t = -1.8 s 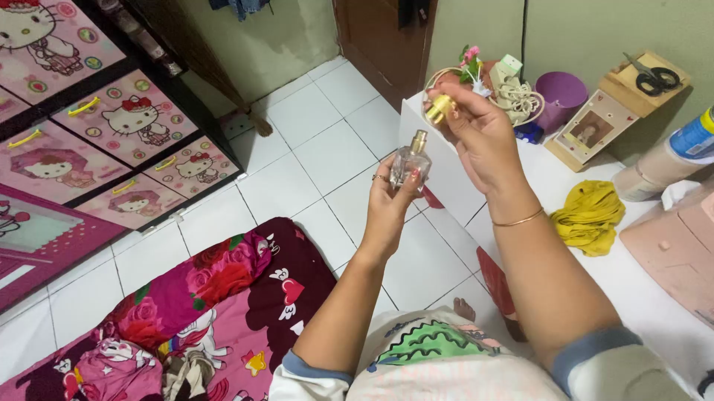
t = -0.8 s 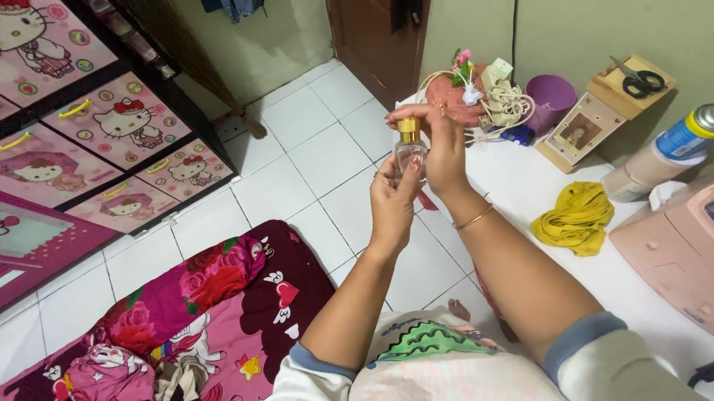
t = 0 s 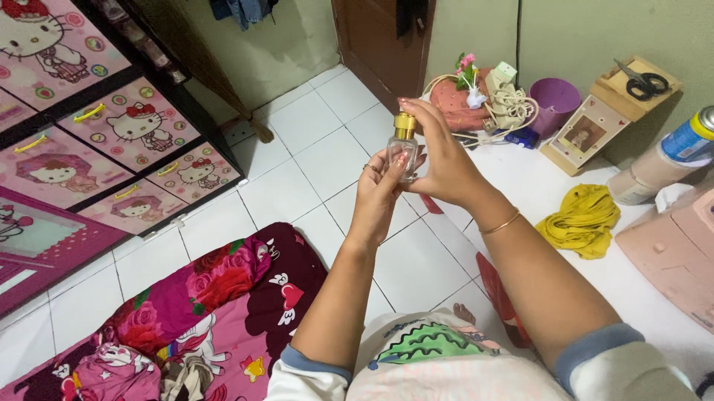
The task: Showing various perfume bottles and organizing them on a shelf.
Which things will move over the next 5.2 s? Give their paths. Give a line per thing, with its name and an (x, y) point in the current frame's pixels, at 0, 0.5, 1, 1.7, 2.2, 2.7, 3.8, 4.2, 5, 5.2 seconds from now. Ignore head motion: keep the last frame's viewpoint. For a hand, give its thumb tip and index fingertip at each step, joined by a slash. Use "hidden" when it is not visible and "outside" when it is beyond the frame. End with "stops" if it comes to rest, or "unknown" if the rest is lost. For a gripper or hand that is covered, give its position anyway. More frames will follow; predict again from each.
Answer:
clear glass perfume bottle with gold nozzle: (402, 156) (395, 160) (404, 154) (529, 219) outside outside hidden hidden hidden hidden
gold perfume cap: (404, 126) (392, 130) (399, 122) (536, 181) outside outside hidden hidden hidden hidden
left hand: (399, 158)/(405, 147) (386, 160)/(395, 146) (362, 171)/(370, 129) (476, 198)/(511, 169) outside outside unknown
right hand: (393, 182)/(404, 105) (407, 207)/(414, 95) (459, 121)/(406, 93) (593, 193)/(533, 153) outside outside unknown

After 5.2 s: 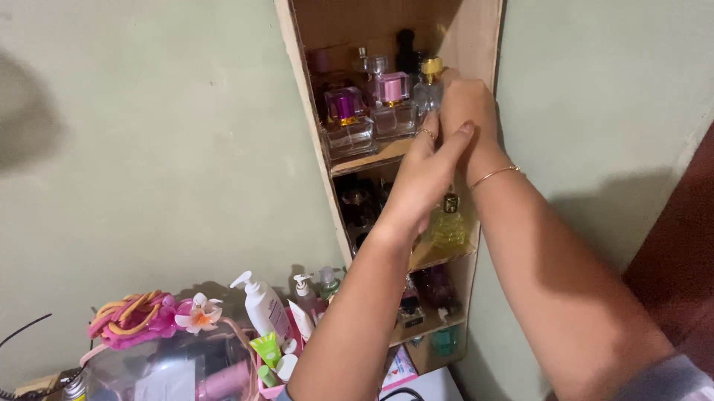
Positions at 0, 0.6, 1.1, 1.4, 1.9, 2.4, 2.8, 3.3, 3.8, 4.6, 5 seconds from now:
clear glass perfume bottle with gold nozzle: (428, 98) (408, 93) (408, 93) hidden hidden hidden hidden hidden hidden hidden hidden
gold perfume cap: (431, 68) (415, 64) hidden hidden hidden hidden hidden hidden hidden hidden hidden
small clear perfume bottle with round black cap: (361, 243) (361, 243) (361, 243) (361, 243) (361, 243) (355, 263) (326, 306) outside outside outside outside
left hand: (470, 124)/(457, 104) (407, 167)/(389, 130) (366, 242)/(359, 214) (357, 274)/(353, 252) (360, 285)/(356, 263) (369, 305)/(361, 283) (340, 320)/(357, 298) outside/(195, 396) outside outside outside
right hand: (448, 94)/(449, 83) (433, 125)/(448, 105) (401, 214)/(397, 195) (368, 265)/(363, 249) (364, 256)/(376, 221) (368, 278)/(383, 245) (357, 324)/(356, 282) outside/(180, 379) outside outside outside

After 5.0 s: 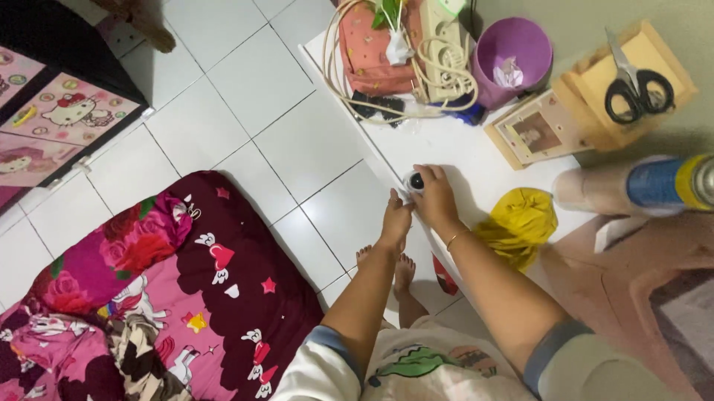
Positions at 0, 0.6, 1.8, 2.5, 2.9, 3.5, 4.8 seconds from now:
small clear perfume bottle with round black cap: (414, 183) (410, 174) (462, 212) stops
left hand: (413, 203)/(393, 191) (412, 199)/(401, 187) (620, 368)/(707, 383) outside unknown
right hand: (413, 194)/(415, 166) (409, 187)/(413, 157) (654, 398)/outside outside unknown

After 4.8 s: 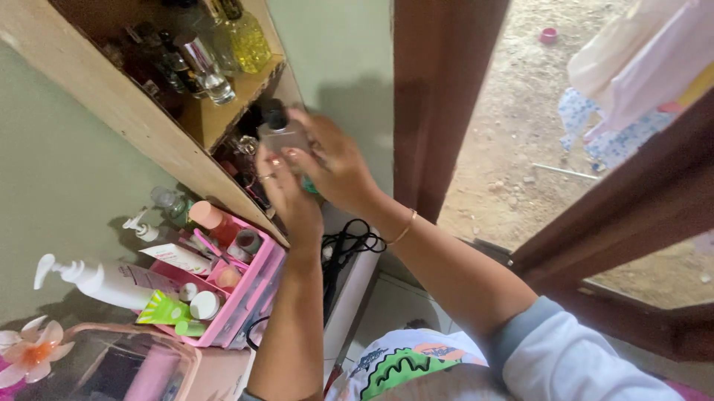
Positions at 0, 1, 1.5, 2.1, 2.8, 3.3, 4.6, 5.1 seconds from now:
square perfume bottle with black cylindrical cap: (282, 136) (232, 315) outside outside outside outside outside outside
left hand: (276, 159)/(271, 138) (230, 325)/(215, 301) outside outside outside outside outside outside
right hand: (291, 154)/(292, 112) (244, 313)/(236, 284) outside outside outside outside outside outside

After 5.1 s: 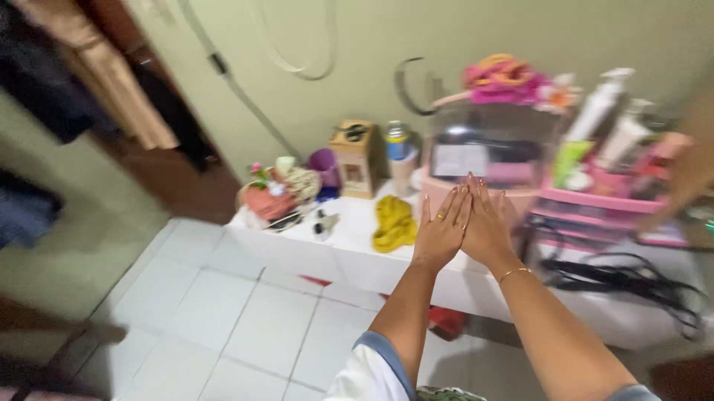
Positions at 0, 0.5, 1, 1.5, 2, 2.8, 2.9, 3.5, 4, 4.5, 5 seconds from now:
left hand: (457, 225)/(467, 195) (647, 267)/(686, 236) outside outside outside outside outside outside outside outside outside
right hand: (454, 220)/(463, 185) (653, 263)/(681, 224) outside outside outside outside outside outside outside outside outside

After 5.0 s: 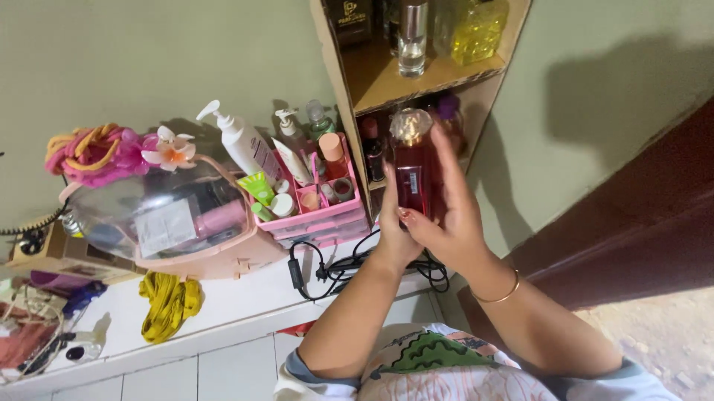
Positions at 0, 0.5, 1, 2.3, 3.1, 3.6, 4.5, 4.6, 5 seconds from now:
dark red perfume bottle with clear cap: (415, 178) (389, 184) (382, 198) outside outside outside (93, 289) stops
left hand: (385, 168)/(422, 149) (336, 191)/(395, 136) (316, 193)/(380, 149) outside outside outside (60, 289)/(98, 291) (61, 289)/(99, 291) (66, 292)/(102, 295)
right hand: (407, 211)/(438, 128) (395, 207)/(440, 124) (426, 192)/(433, 142) outside outside outside (92, 295)/(94, 283) (93, 297)/(94, 285) (95, 300)/(90, 286)

